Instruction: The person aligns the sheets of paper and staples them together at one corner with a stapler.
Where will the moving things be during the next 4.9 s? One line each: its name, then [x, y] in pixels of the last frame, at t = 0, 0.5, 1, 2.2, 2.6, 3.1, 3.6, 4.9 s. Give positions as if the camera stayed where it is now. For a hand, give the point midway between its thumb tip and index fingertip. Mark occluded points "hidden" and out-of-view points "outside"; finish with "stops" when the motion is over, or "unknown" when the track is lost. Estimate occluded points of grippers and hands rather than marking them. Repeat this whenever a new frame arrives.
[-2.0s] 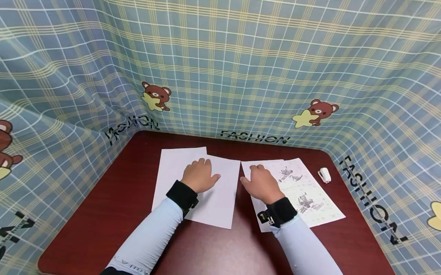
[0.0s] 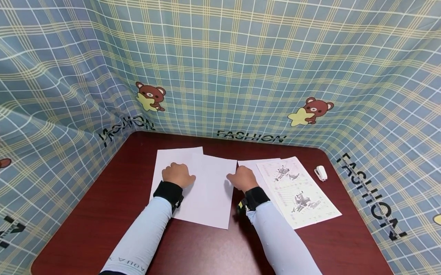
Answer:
blank white paper sheet: [207, 191] [207, 191] [206, 192] [206, 191] [205, 190] [207, 188] [215, 185] [230, 199]
left hand: [189, 178] [189, 179] [189, 179] [185, 172] [183, 171] [184, 169] [192, 167] [206, 181]
right hand: [231, 179] [230, 180] [230, 178] [232, 174] [232, 174] [234, 173] [243, 169] [258, 178]

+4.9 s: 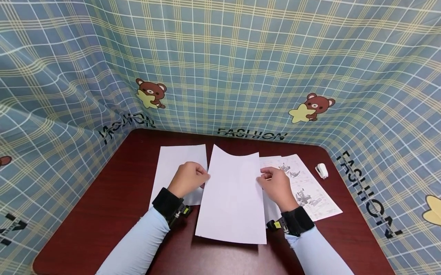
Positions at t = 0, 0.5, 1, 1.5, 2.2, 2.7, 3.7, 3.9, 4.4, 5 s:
blank white paper sheet: [233, 196] [230, 210] [229, 216] [229, 222] [229, 223] [231, 223] [229, 224] [230, 224] [227, 207] [227, 207]
left hand: [208, 178] [204, 193] [203, 200] [202, 204] [200, 207] [199, 208] [199, 208] [202, 208] [210, 206] [230, 203]
right hand: [260, 174] [260, 187] [259, 194] [259, 199] [260, 204] [260, 204] [259, 206] [260, 206] [267, 204] [278, 199]

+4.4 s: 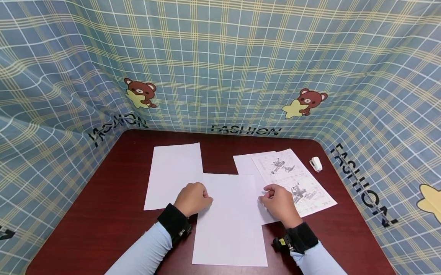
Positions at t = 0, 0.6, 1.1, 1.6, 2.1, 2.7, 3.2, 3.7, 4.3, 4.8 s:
left hand: [208, 201] [228, 197] [245, 194] [259, 190] [271, 194] [276, 191] [277, 192] [278, 192] [279, 191] [278, 185]
right hand: [263, 195] [274, 190] [285, 184] [297, 179] [305, 177] [308, 182] stops

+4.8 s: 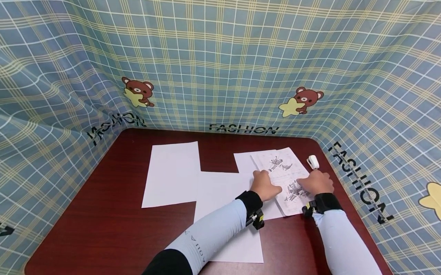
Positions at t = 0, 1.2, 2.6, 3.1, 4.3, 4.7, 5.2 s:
paper sheet with printed diagrams: [288, 180] [288, 179] [285, 176] [275, 178] [241, 184] [231, 194] [226, 205]
left hand: [275, 183] [276, 189] [266, 178] [252, 176] [212, 181] [204, 192] [198, 203]
right hand: [306, 183] [306, 182] [314, 172] [304, 174] [271, 186] [263, 196] [257, 206]

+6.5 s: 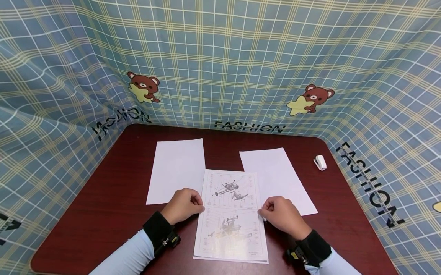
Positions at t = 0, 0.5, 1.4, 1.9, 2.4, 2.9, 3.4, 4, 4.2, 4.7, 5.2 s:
paper sheet with printed diagrams: [231, 213] [231, 213] [232, 211] [221, 211] stops
left hand: [202, 209] [202, 210] [203, 210] [201, 207] [192, 194] [175, 178] [163, 171] stops
right hand: [262, 214] [263, 215] [263, 214] [249, 203] [231, 189] [219, 171] [211, 168] [202, 167] [202, 166] [199, 165] [197, 167]

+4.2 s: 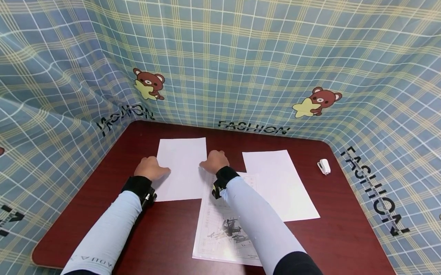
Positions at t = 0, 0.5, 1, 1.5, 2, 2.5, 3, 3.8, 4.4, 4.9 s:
blank white paper sheet: [181, 167] [181, 168] [180, 168] [177, 167] [177, 167] [179, 164] [178, 160] [186, 164] [206, 170] [219, 184]
left hand: [163, 170] [160, 170] [162, 170] [161, 169] [160, 169] [156, 163] [155, 164] [159, 158] [179, 163] [193, 175]
right hand: [204, 166] [202, 164] [199, 166] [192, 157] [196, 159] [197, 155] [197, 152] [211, 159] [231, 166] [247, 185]

